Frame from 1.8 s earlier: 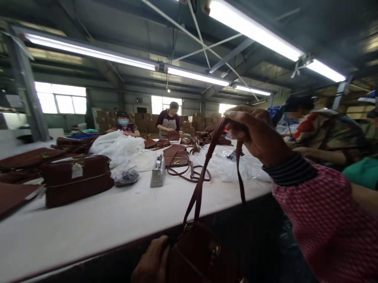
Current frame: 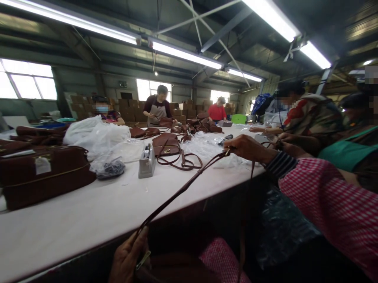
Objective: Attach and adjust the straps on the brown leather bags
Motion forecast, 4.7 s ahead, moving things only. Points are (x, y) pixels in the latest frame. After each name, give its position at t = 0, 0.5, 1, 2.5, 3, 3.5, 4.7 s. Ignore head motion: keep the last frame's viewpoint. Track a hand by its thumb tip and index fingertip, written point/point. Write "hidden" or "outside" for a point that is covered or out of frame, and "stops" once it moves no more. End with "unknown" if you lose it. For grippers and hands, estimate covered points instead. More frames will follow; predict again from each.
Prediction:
brown leather bag with shoulder strap: (168, 271) (174, 271) outside (121, 279) (141, 266) (163, 258) (172, 267)
left hand: (148, 226)/(147, 249) (152, 245)/(146, 265) (147, 237)/(146, 255) unknown
right hand: (225, 151)/(229, 154) (225, 144)/(229, 148) (232, 167)/(234, 166) (225, 189)/(223, 192) (225, 165)/(226, 167) (234, 119)/(230, 121) unknown

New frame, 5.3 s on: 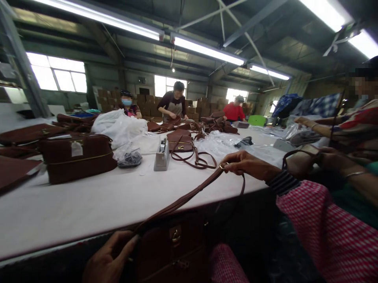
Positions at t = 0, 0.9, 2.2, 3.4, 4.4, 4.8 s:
brown leather bag with shoulder strap: (171, 253) (173, 251) (177, 249) (181, 255) stops
left hand: (137, 234)/(134, 234) (211, 182)/(204, 178) (213, 182)/(208, 183) (207, 181)/(203, 186) (183, 189)/(177, 200) (180, 189)/(177, 190)
right hand: (224, 169)/(220, 169) (203, 180)/(205, 178) (213, 184)/(207, 182) (211, 171)/(206, 169) (220, 176)/(215, 175) (216, 187)/(216, 190)

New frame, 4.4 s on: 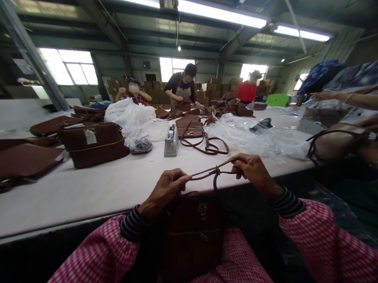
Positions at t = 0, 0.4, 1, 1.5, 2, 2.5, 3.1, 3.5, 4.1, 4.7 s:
brown leather bag with shoulder strap: (194, 234) (195, 233) (196, 240) (195, 248) (190, 251) (195, 248) (201, 260) (200, 259) (202, 240) (198, 238)
left hand: (193, 174)/(188, 184) (190, 174)/(187, 175) (190, 210)/(183, 204) (165, 221)/(168, 214) (157, 222)/(162, 215) (160, 220)/(160, 220) (164, 219)/(160, 219) (169, 218)/(165, 222) (186, 200)/(182, 206) (172, 189)/(169, 195)
right hand: (233, 161)/(227, 160) (228, 172)/(228, 175) (234, 201)/(235, 209) (223, 200)/(220, 206) (225, 206)/(227, 218) (228, 202)/(225, 205) (234, 195)/(236, 210) (237, 193)/(238, 205) unknown

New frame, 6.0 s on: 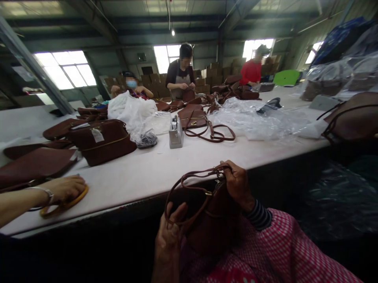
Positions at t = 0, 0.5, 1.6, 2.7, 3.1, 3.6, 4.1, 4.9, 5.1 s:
brown leather bag with shoulder strap: (211, 219) (215, 227) (206, 229) (211, 230) (209, 229) (214, 227) (210, 228) (211, 228) (215, 224)
left hand: (174, 219)/(174, 201) (211, 191)/(212, 187) (184, 208)/(177, 202) (188, 206)/(183, 205) (178, 204)/(177, 204) (185, 200)/(180, 195) (182, 200)/(180, 204) (190, 204)/(186, 210) (202, 212)/(189, 208)
right hand: (222, 163)/(218, 170) (218, 169)/(216, 179) (268, 164)/(268, 175) (242, 183)/(236, 190) (237, 181)/(235, 194) (241, 181)/(235, 194) (244, 178)/(238, 189) (245, 167)/(247, 181) (246, 153)/(250, 167)

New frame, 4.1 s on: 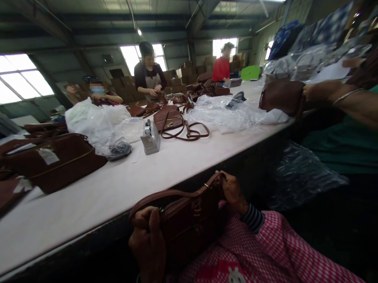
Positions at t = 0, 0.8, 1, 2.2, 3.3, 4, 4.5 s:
left hand: (157, 208)/(158, 212) (166, 209)/(164, 216) (180, 214)/(167, 214) (162, 213)/(160, 224) (171, 213)/(159, 210) (169, 215)/(161, 204) (170, 213)/(166, 208)
right hand: (218, 171)/(215, 182) (217, 161)/(221, 174) (215, 147)/(221, 160) (229, 156)/(236, 162) (210, 192)/(205, 188) (209, 179)/(205, 178) (210, 180)/(209, 178)

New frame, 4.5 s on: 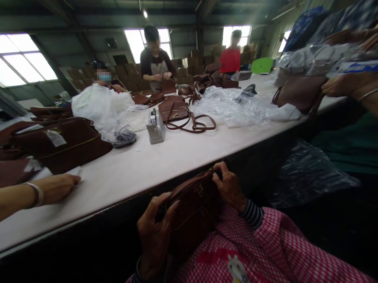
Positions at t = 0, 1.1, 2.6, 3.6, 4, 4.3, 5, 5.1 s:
brown leather bag with shoulder strap: (194, 214) (185, 220) (182, 221) stops
left hand: (175, 202)/(171, 196) (150, 207)/(148, 194) (160, 200)/(161, 189) (163, 193)/(155, 203) (163, 197)/(158, 193) (157, 200)/(152, 197) (157, 198)/(153, 200) (154, 195)/(154, 200)
right hand: (215, 173)/(213, 171) (211, 178)/(212, 175) (209, 179)/(210, 177) (213, 181)/(210, 179) (215, 180)/(214, 178) (212, 185)/(211, 183) (208, 184)/(211, 180) (207, 183)/(210, 178)

